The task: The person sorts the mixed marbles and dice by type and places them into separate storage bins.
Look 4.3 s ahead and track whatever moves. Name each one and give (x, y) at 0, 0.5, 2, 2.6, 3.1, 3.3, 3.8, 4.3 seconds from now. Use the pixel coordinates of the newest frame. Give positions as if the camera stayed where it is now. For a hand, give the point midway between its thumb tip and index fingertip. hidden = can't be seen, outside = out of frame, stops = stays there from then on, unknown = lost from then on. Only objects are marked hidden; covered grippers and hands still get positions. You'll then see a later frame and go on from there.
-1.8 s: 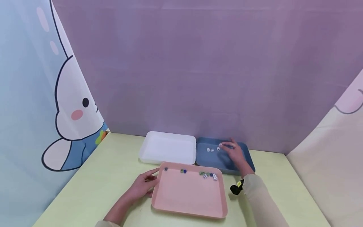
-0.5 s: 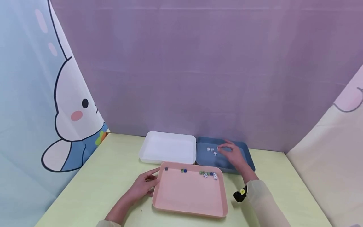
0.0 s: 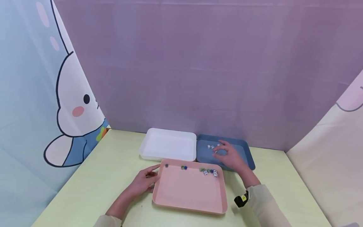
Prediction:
small white die: (205, 173) (205, 173) (205, 173) (205, 173) (204, 173) (204, 173) (203, 173) (200, 167)
right hand: (212, 154) (206, 163) (205, 171) (205, 172) (204, 173) (204, 173) (203, 172) (200, 168)

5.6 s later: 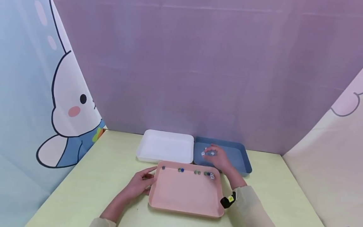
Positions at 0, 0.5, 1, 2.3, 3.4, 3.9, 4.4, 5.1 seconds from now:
right hand: (202, 155) (204, 153) (206, 150) (207, 148) (204, 154) (206, 164) (209, 169) (214, 173)

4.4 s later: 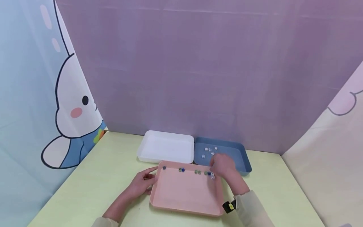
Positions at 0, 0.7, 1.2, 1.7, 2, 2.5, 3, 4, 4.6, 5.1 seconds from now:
small white die: (213, 177) (213, 177) hidden hidden hidden hidden (210, 178) (204, 170) (202, 165) (204, 161)
right hand: (210, 169) (214, 172) (213, 173) (213, 173) (213, 174) (213, 175) (213, 177) (203, 172) (201, 167) (203, 163)

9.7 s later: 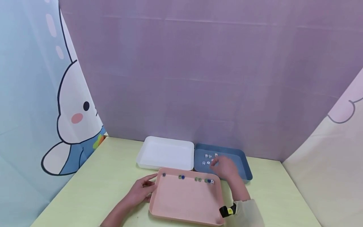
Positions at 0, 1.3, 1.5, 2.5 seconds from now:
right hand: (210, 167) (213, 178) (214, 178) (212, 183)

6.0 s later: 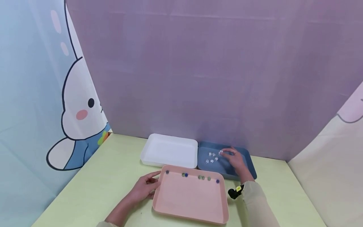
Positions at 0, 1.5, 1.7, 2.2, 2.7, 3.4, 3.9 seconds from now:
right hand: (220, 153) (221, 151) (221, 156) (225, 179) (222, 189) (222, 192) (223, 192)

